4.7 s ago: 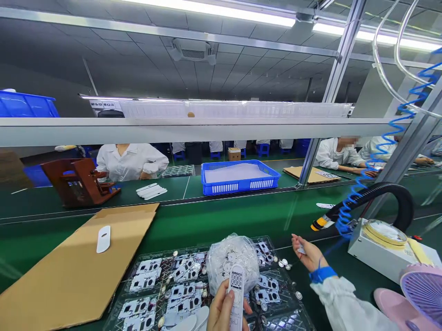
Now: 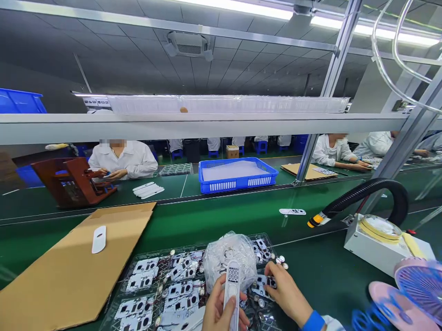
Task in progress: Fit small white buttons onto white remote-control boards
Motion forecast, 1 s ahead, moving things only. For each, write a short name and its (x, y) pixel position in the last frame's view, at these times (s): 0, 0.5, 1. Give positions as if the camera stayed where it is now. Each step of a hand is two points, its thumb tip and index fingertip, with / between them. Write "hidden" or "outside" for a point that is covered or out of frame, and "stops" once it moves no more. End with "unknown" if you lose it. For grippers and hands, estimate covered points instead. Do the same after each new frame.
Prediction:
white circuit board: (266, 282) (300, 237) (272, 251)
right hand: (269, 287)/(265, 279) (301, 229)/(293, 230) (274, 244)/(268, 240)

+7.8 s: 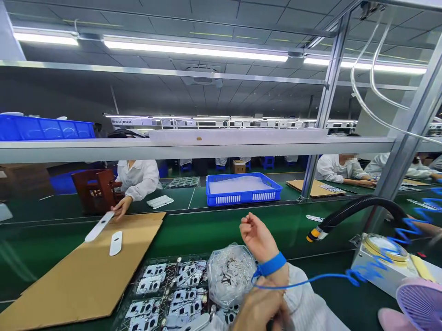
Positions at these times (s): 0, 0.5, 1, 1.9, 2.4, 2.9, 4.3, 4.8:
white remote-control shell: (193, 324) (193, 324) (193, 324) (186, 310) (220, 291) (236, 293) hidden hidden
small round white button: hidden hidden hidden hidden (230, 291) (239, 294) hidden hidden
left hand: (273, 325)/(283, 329) (262, 312)/(255, 297) (264, 308)/(266, 297) (183, 318)/(186, 322) (219, 293)/(221, 289) (241, 296)/(237, 293) unknown
right hand: (247, 214)/(248, 221) (239, 234)/(242, 236) (219, 272)/(213, 272) (231, 274)/(227, 278) (231, 290)/(230, 289) (249, 284)/(252, 284) unknown

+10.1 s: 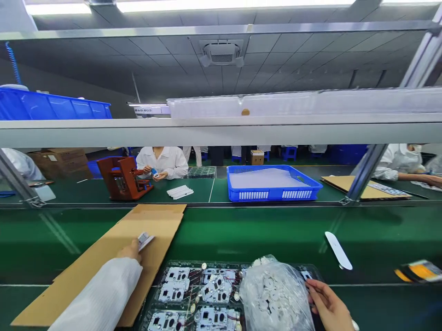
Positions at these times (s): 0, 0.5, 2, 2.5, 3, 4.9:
white remote-control shell: (145, 243) outside outside outside hidden hidden
white remote-control shell: (140, 240) (268, 305) outside outside outside hidden
left hand: (142, 249)/(140, 244) (273, 329)/(253, 283) outside outside outside/(258, 330) unknown
right hand: (309, 287)/(308, 282) (302, 312)/(279, 293) outside/(294, 325) (287, 315)/(272, 307) (290, 322)/(288, 313) (356, 261)/(360, 268)

